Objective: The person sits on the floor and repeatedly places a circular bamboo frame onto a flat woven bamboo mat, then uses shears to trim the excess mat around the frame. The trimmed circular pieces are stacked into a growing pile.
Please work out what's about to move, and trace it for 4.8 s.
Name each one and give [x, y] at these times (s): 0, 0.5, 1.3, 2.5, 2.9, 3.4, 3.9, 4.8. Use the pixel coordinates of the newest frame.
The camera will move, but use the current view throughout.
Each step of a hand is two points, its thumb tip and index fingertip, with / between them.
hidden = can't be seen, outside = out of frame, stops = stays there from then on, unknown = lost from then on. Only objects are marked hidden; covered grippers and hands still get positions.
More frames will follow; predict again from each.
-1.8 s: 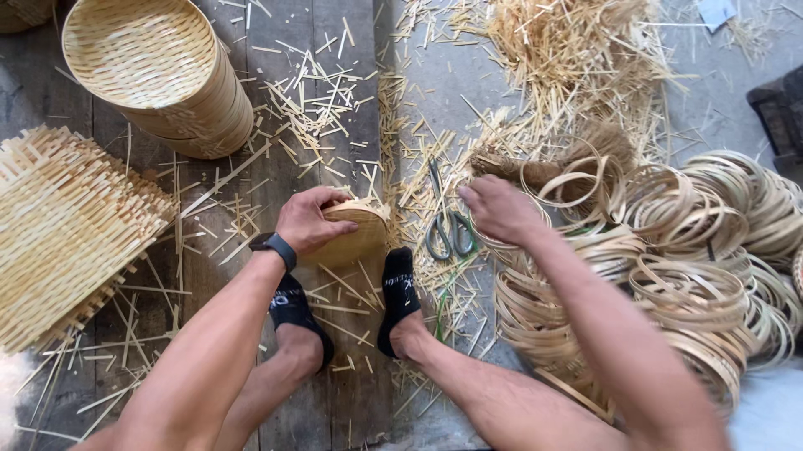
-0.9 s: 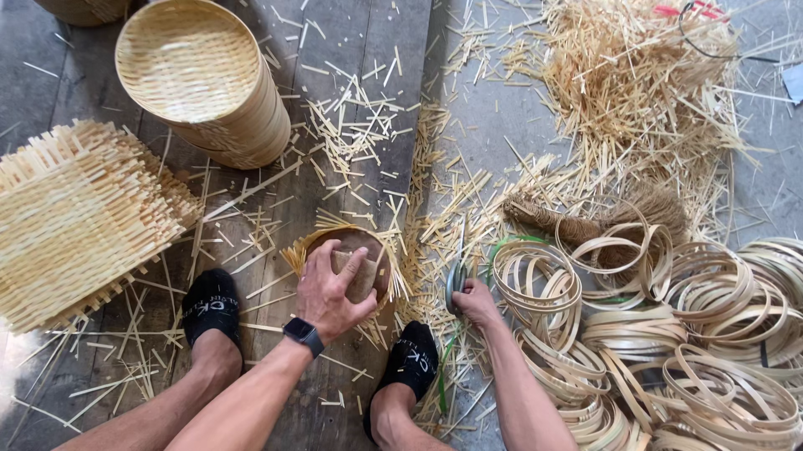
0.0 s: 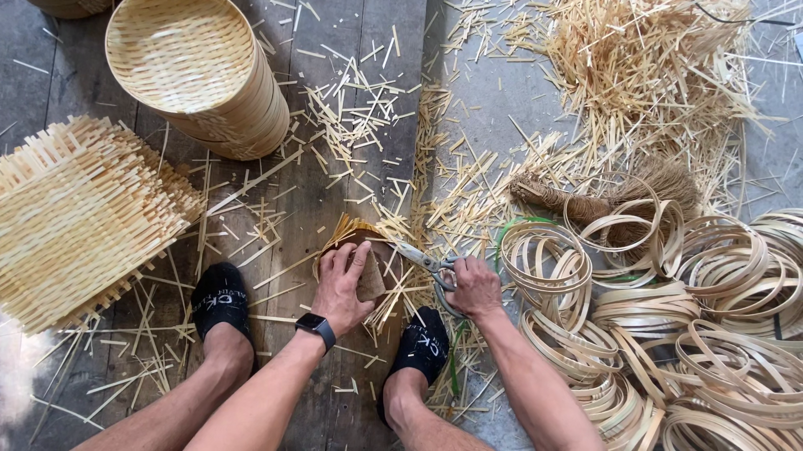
metal shears: [433, 267] [427, 260] [431, 265] [428, 259] [428, 258] [427, 261] [419, 258] [450, 255]
left hand: [369, 305]/[368, 242] [379, 297]/[355, 234] [351, 294]/[385, 247] [362, 303]/[374, 243] [385, 295]/[351, 235] [376, 298]/[365, 242] [358, 308]/[388, 261] [371, 280]/[360, 235]
right hand: [450, 271]/[460, 267] [443, 275]/[458, 267] [456, 276]/[462, 270] [434, 270]/[451, 273] [429, 271]/[449, 259] [432, 273]/[447, 258] [441, 279]/[452, 256] [452, 268]/[467, 278]

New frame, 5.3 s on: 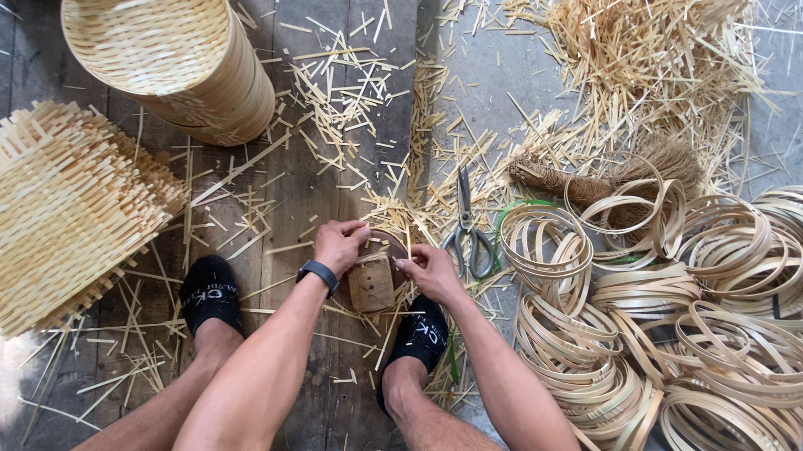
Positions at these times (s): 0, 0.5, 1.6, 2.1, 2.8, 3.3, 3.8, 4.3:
round wooden mold with block handle: [370, 276] [370, 276] [370, 270] [367, 272] [389, 282] [412, 301] stops
round woven bamboo tray: [370, 269] [371, 269] [369, 273] [365, 274] [353, 261] [323, 253] [350, 176] outside
left hand: [366, 231]/[361, 226] [352, 212]/[346, 213] [345, 293]/[345, 286] [338, 289]/[331, 270] [321, 235]/[332, 239] [349, 280]/[335, 249] [316, 220]/[334, 211] [136, 52]/[175, 58]
right hand: [402, 264]/[408, 256] [412, 244]/[413, 250] [398, 288]/[392, 291] [403, 277]/[400, 284] [398, 290]/[412, 252] [440, 300]/[413, 285] [444, 299]/[415, 291] [446, 296]/[417, 293]

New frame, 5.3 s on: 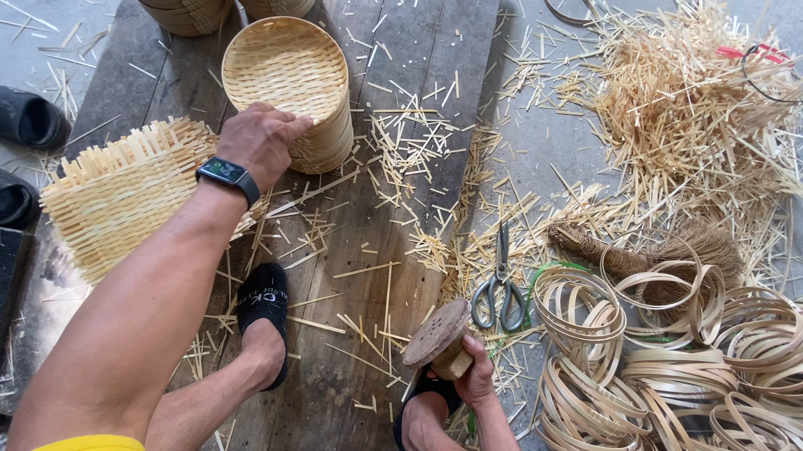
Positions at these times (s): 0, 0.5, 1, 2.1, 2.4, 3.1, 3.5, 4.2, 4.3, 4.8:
round wooden mold with block handle: [442, 338] [420, 305] [399, 294] hidden hidden hidden hidden hidden hidden hidden
square woven bamboo mat: [128, 194] [128, 194] [128, 194] [391, 289] [400, 288] [410, 282] [414, 279] stops
thin bamboo ring: hidden hidden hidden hidden hidden [590, 295] [591, 292] [579, 319] [566, 285] [486, 391]
left hand: [284, 125]/[310, 122] [398, 285]/[392, 280] [329, 251]/[326, 223] [403, 343]/[414, 326] [379, 303]/[367, 271] [374, 279]/[352, 259] [366, 256]/[333, 229] [492, 290]/[508, 276] [482, 278]/[506, 269] [454, 303]/[485, 310]
right hand: [469, 338]/[442, 334] [448, 314]/[427, 282] [418, 301]/[419, 293] [467, 303]/[448, 296] [437, 306]/[441, 292] [514, 296]/[526, 287] [576, 318]/[581, 315] [628, 355]/[616, 352] [596, 358]/[583, 333] [475, 336]/[482, 312]

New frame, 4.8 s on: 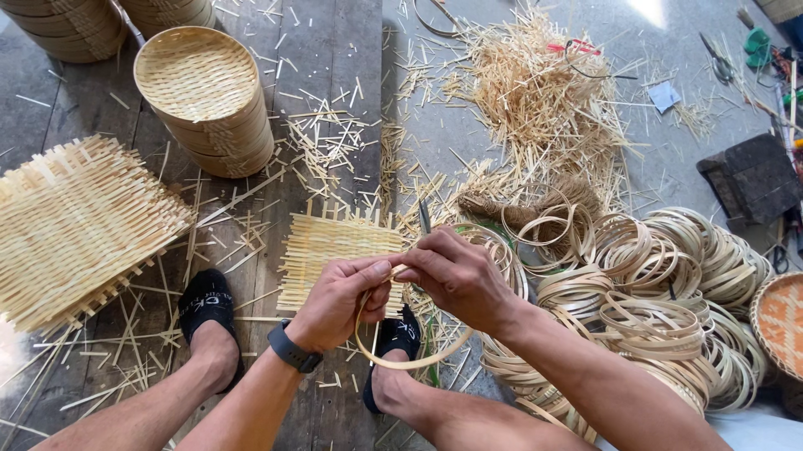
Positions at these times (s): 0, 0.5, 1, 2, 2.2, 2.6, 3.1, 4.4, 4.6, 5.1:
thin bamboo ring: [414, 313] [374, 345] [367, 340] [340, 276] [345, 267] [345, 282] [344, 273] [351, 281] [351, 283] [347, 286]
left hand: [380, 260]/[407, 264] [331, 237]/[339, 289] [328, 235]/[344, 282] [298, 220]/[291, 242] [296, 222]/[299, 240] [303, 235]/[306, 251] [303, 238]/[310, 249] [313, 273]/[308, 268] stops
right hand: [400, 280]/[402, 258] [348, 283]/[350, 270] [343, 275]/[350, 260] [398, 235]/[376, 259] [411, 234]/[378, 247] [405, 244]/[388, 259] [394, 262]/[391, 261] [390, 279]/[393, 271] stops

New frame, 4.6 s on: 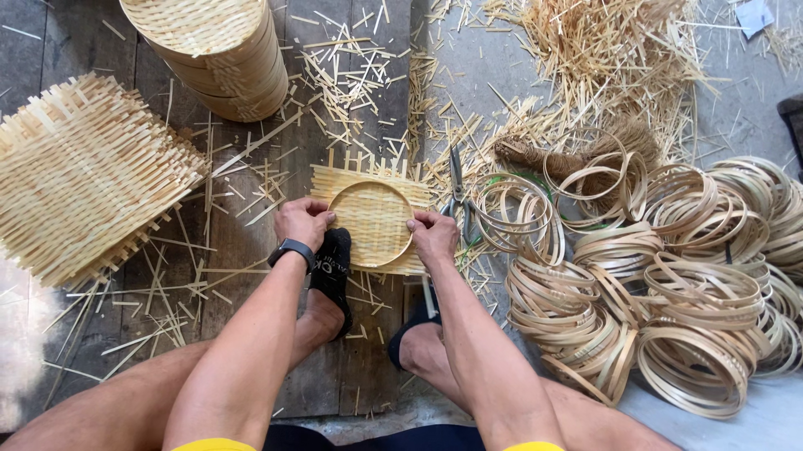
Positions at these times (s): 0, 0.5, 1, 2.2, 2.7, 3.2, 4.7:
square woven bamboo mat: [370, 217] [370, 217] [371, 201] [368, 206] [370, 208] [376, 214] [382, 195]
left hand: [330, 215]/[324, 208] [327, 216]/[321, 207] [363, 185]/[365, 178] [364, 190]/[359, 199] [358, 188]/[349, 211] [365, 178]/[354, 205] [383, 255]/[353, 196]
right hand: [410, 223]/[413, 214] [408, 222]/[412, 217] [349, 267]/[349, 204] [377, 189]/[378, 206] [375, 188]/[382, 219] [380, 175]/[373, 195] [468, 231]/[475, 222]

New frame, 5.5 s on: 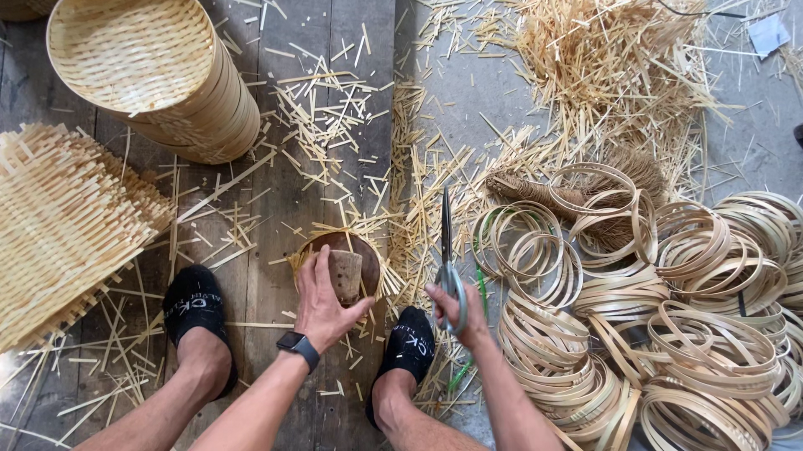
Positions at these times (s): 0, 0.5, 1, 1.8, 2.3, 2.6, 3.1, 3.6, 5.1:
metal shears: [448, 269] [410, 292] [407, 273] [403, 264] [403, 269] [406, 272] stops
left hand: [364, 306]/[324, 243] [352, 304]/[336, 245] [352, 302]/[327, 246] [327, 309]/[359, 262] [356, 305]/[316, 250] [351, 314]/[326, 251] [346, 318]/[332, 251] [350, 311]/[312, 245] [341, 317]/[342, 253]
right hand: [424, 290]/[434, 296] [395, 317]/[412, 325] [427, 283]/[435, 284] [416, 275]/[432, 273] [408, 286]/[432, 275] [422, 281]/[433, 276] [428, 283]/[441, 284] [429, 277]/[439, 276] [417, 286]/[431, 274]

